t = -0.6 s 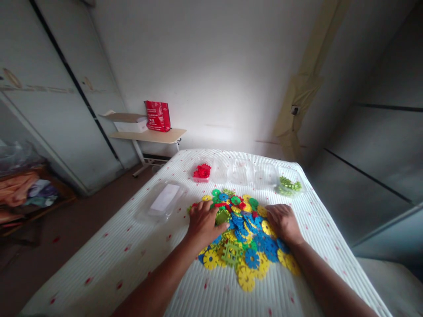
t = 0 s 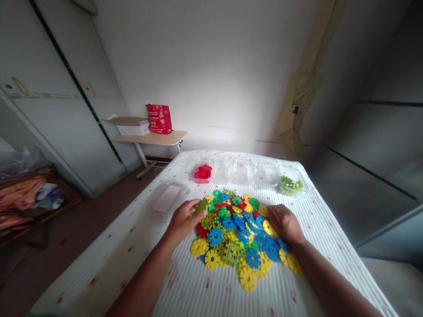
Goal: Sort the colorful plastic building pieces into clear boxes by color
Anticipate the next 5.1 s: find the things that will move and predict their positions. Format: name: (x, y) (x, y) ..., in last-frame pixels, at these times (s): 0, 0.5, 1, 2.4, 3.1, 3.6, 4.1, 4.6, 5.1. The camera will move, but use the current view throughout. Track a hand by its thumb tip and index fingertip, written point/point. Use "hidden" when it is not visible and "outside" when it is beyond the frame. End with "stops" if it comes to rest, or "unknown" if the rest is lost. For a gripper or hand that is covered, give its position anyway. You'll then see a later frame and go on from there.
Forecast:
light green square plastic piece: (201, 207) (207, 219) (209, 219) (237, 223) (276, 192) (294, 184) hidden hidden hidden
left hand: (205, 210)/(204, 200) (213, 226)/(204, 217) (214, 227)/(206, 215) (236, 233)/(235, 207) (238, 230)/(233, 201) (228, 223)/(229, 201) (226, 221)/(228, 202) (204, 210)/(210, 207) (213, 219)/(218, 217)
right hand: (269, 212)/(267, 214) (269, 212)/(268, 215) (269, 212)/(268, 215) (256, 220)/(252, 214) (280, 194)/(280, 190) (302, 177)/(300, 174) unknown

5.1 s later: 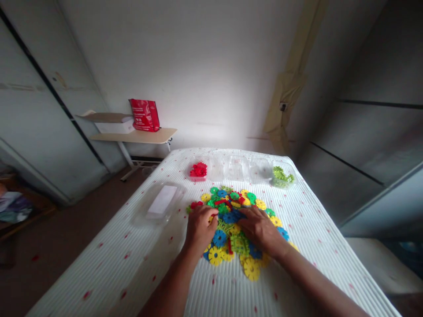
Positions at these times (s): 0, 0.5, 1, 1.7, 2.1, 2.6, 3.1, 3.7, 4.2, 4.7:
light green square window piece: (239, 243) (239, 243) (239, 243) (240, 244) (271, 212) (271, 218) (263, 214) (242, 229) stops
light green plastic gear piece: (223, 226) (223, 226) (223, 226) (223, 229) (222, 231) (224, 234) (227, 224) (232, 232) stops
left hand: (214, 216)/(219, 214) (222, 237)/(224, 219) (221, 235)/(222, 226) (218, 220)/(220, 219) (217, 231)/(224, 221) (216, 232)/(224, 226) (224, 223)/(221, 218) (232, 222)/(228, 224) (234, 225)/(230, 226) (233, 222)/(229, 227)
right hand: (243, 227)/(239, 226) (270, 213)/(266, 213) (265, 220)/(260, 212) (243, 256)/(232, 231) (265, 217)/(265, 200) (266, 222)/(264, 204) (260, 223)/(260, 203) (241, 238)/(237, 215) (241, 241)/(236, 216) (241, 242)/(236, 217)

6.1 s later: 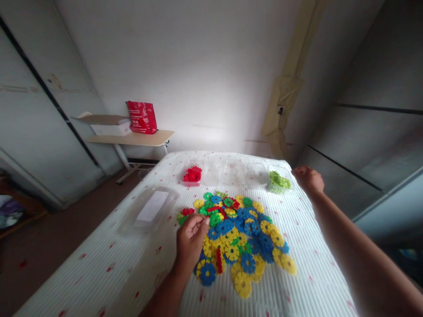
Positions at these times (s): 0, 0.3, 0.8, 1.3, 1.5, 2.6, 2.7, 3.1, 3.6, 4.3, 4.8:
left hand: (207, 220)/(206, 224) (177, 209)/(178, 214) (193, 217)/(197, 209) (207, 222)/(204, 208) (211, 225)/(211, 209) (216, 213)/(212, 203) (218, 216)/(215, 203) (205, 216)/(211, 207) (218, 201)/(222, 196) (220, 215)/(231, 210) (225, 207)/(227, 207)
right hand: (295, 173)/(298, 175) (308, 193)/(307, 194) (304, 207)/(303, 208) (303, 208)/(303, 209) (303, 207)/(303, 208) (244, 200)/(242, 195) (236, 201)/(235, 197) (224, 232)/(218, 223) (268, 205)/(265, 204) stops

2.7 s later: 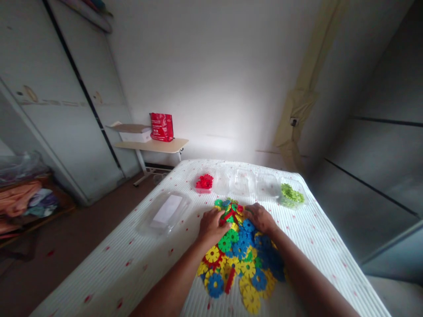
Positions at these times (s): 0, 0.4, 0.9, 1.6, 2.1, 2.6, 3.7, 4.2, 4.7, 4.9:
red toothed ring piece: hidden hidden hidden (241, 220) (241, 220) (243, 222) (255, 216) (216, 183) (211, 174) (210, 174)
left hand: (228, 225)/(225, 211) (215, 223)/(221, 215) (229, 209)/(232, 205) (230, 224)/(241, 220) (234, 217)/(237, 217) (235, 219)/(240, 217) (247, 219)/(249, 218) (215, 189)/(214, 189) (206, 181)/(207, 178) (205, 192)/(209, 189)
right hand: (246, 211)/(245, 207) (234, 242)/(228, 232) (279, 218)/(277, 218) (279, 222)/(274, 219) stops

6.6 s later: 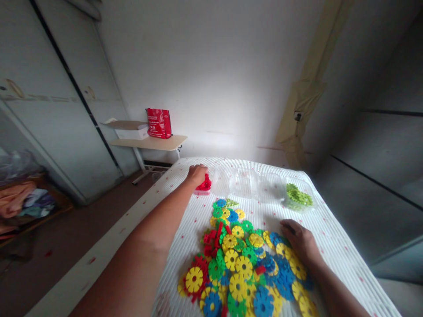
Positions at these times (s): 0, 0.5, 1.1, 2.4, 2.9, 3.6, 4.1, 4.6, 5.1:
small red plastic piece: hidden (222, 233) (223, 229) (216, 212) (220, 215) (202, 180) hidden hidden hidden
small red plastic piece: hidden hidden hidden (214, 235) (214, 235) (214, 235) (214, 235) (215, 233) (233, 226)
left hand: (205, 174)/(209, 176) (219, 231)/(214, 232) (221, 232)/(219, 235) (219, 217)/(219, 213) (218, 218)/(219, 218) (200, 172)/(200, 175) (211, 215)/(215, 214) (215, 234)/(221, 232) (230, 225)/(239, 229)

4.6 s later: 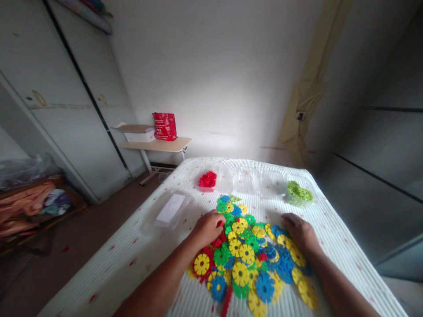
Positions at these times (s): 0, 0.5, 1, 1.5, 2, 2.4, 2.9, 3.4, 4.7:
small red plastic piece: (219, 225) (237, 219) (231, 218) (203, 175) hidden hidden hidden hidden hidden
short red plastic piece: (262, 257) (262, 257) (262, 257) (262, 257) (262, 257) (262, 257) (262, 258) hidden (232, 237)
left hand: (219, 226)/(226, 224) (233, 218)/(243, 222) (225, 216)/(229, 217) (205, 176)/(204, 174) (210, 192)/(216, 191) (213, 234)/(220, 230) (223, 240)/(226, 234) (222, 239)/(225, 237) (231, 242)/(237, 234)
right hand: (285, 221)/(281, 219) (285, 221)/(281, 219) (285, 221)/(281, 219) (285, 221)/(281, 219) (286, 221)/(281, 219) (282, 225)/(278, 224) (264, 265)/(266, 264) unknown

